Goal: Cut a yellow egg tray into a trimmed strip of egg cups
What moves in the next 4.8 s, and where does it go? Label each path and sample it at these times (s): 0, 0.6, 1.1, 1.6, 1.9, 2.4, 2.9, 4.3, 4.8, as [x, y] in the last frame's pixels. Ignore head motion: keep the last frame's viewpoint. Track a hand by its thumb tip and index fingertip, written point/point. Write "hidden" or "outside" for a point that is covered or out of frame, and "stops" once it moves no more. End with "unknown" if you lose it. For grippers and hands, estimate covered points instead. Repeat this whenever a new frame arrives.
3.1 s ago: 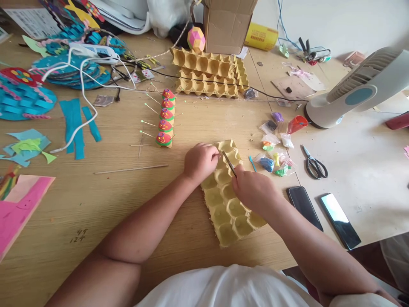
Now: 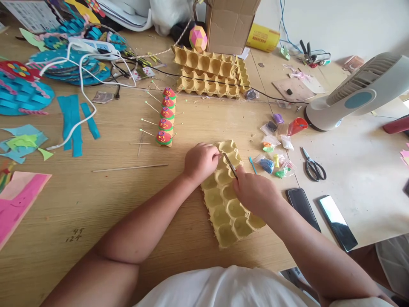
red utility knife: [236, 177] [237, 176] [233, 171] [236, 175] [240, 174] [240, 170] [239, 168] [237, 169] [238, 172]
right hand: [236, 178]/[239, 179] [238, 179]/[240, 180] [237, 176]/[239, 178] [238, 177]/[241, 179] [244, 177]/[245, 180] [244, 172]/[245, 177] [243, 169]/[245, 174] [241, 172]/[242, 175] [240, 175]/[243, 180]

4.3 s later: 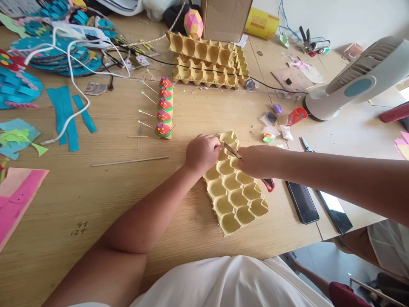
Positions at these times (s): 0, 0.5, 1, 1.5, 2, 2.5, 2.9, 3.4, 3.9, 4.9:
yellow egg tray: [233, 185] [233, 185] [232, 185] [229, 184] [226, 183] [228, 181] [227, 184] [234, 163] [256, 151] [233, 148]
red utility knife: [241, 158] [241, 161] [266, 162] [267, 170] [268, 179] stops
black-handled scissors: [307, 147] [307, 147] [307, 147] [307, 147] [307, 147] [322, 152] [321, 152] [338, 159] outside [344, 192]
left hand: [219, 146]/[218, 151] [219, 146]/[218, 151] [220, 147]/[219, 151] [219, 145]/[218, 143] [199, 148]/[193, 135] [206, 152]/[198, 140] [207, 149]/[199, 143] [212, 138]/[206, 129] [223, 154]/[231, 140] [217, 169]/[220, 166]
right hand: [243, 162]/[244, 166] [242, 166]/[246, 170] [257, 158]/[257, 165] [259, 168]/[257, 171] [287, 157]/[284, 157] [305, 157]/[308, 151] [305, 154]/[311, 154] [312, 154]/[316, 160] [306, 181]/[292, 177] [270, 174]/[270, 174]

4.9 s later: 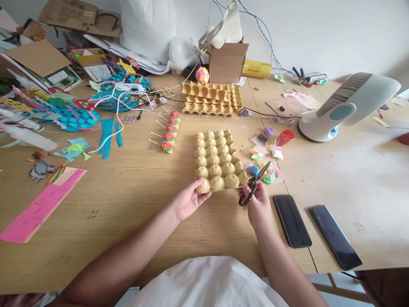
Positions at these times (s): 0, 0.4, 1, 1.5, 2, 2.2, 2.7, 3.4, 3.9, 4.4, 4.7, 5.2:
yellow egg tray: [218, 161] [217, 155] [212, 149] [210, 147] [204, 135] [204, 134] [199, 135] [200, 138] [200, 137] [200, 132] [199, 122] [204, 130]
black-handled scissors: [254, 183] [255, 192] [232, 201] [232, 202] [234, 204] [233, 203] [231, 205] [229, 204] [229, 205] [229, 202] [230, 192] [229, 192]
left hand: [203, 179]/[206, 176] [198, 172]/[202, 171] [192, 166]/[200, 166] [197, 169]/[201, 166] [200, 175]/[199, 165] [200, 176]/[198, 165] [198, 180]/[195, 165] [194, 179]/[193, 164] [193, 179]/[192, 164] [190, 171]/[190, 160] [192, 163]/[192, 152] [192, 164]/[192, 155]
right hand: [244, 184]/[249, 186] [244, 195]/[247, 186] [225, 202]/[235, 205] [222, 202]/[234, 206] [223, 202]/[234, 205] [222, 202]/[234, 205] [221, 201]/[233, 204] [220, 202]/[232, 205] [220, 202]/[232, 209] [219, 198]/[231, 206] [220, 190]/[230, 195] [221, 193]/[231, 197]

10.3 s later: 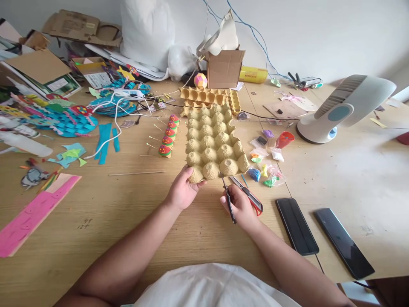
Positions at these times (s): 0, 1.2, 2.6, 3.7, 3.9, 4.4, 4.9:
yellow egg tray: [214, 144] [215, 149] [213, 149] [216, 152] [216, 152] [216, 152] [213, 151]

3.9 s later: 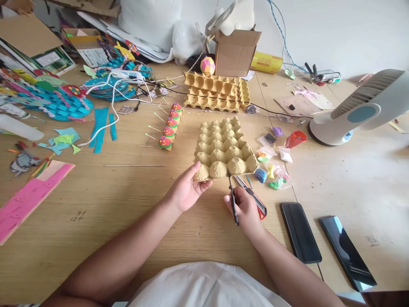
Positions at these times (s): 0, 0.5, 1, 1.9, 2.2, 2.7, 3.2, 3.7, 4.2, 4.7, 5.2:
yellow egg tray: [222, 149] [222, 149] [219, 147] [220, 144] [221, 148] [220, 151] [219, 150] [213, 143] [207, 129] [203, 120] [212, 125]
left hand: [202, 161]/[206, 162] [201, 162]/[206, 161] [200, 160]/[206, 161] [201, 165]/[203, 163] [200, 164]/[204, 163] [195, 159]/[207, 164] [199, 163]/[202, 162] [195, 162]/[198, 158] [200, 169]/[198, 158] [202, 174]/[199, 159] [204, 178]/[203, 164]
right hand: [223, 196]/[235, 203] [223, 195]/[233, 202] [222, 193]/[233, 200] [222, 197]/[232, 203] [222, 197]/[235, 203] [221, 198]/[230, 207] [223, 199]/[238, 206] [223, 204]/[236, 210] [223, 202]/[238, 209] [222, 203]/[237, 210] [227, 197]/[234, 211]

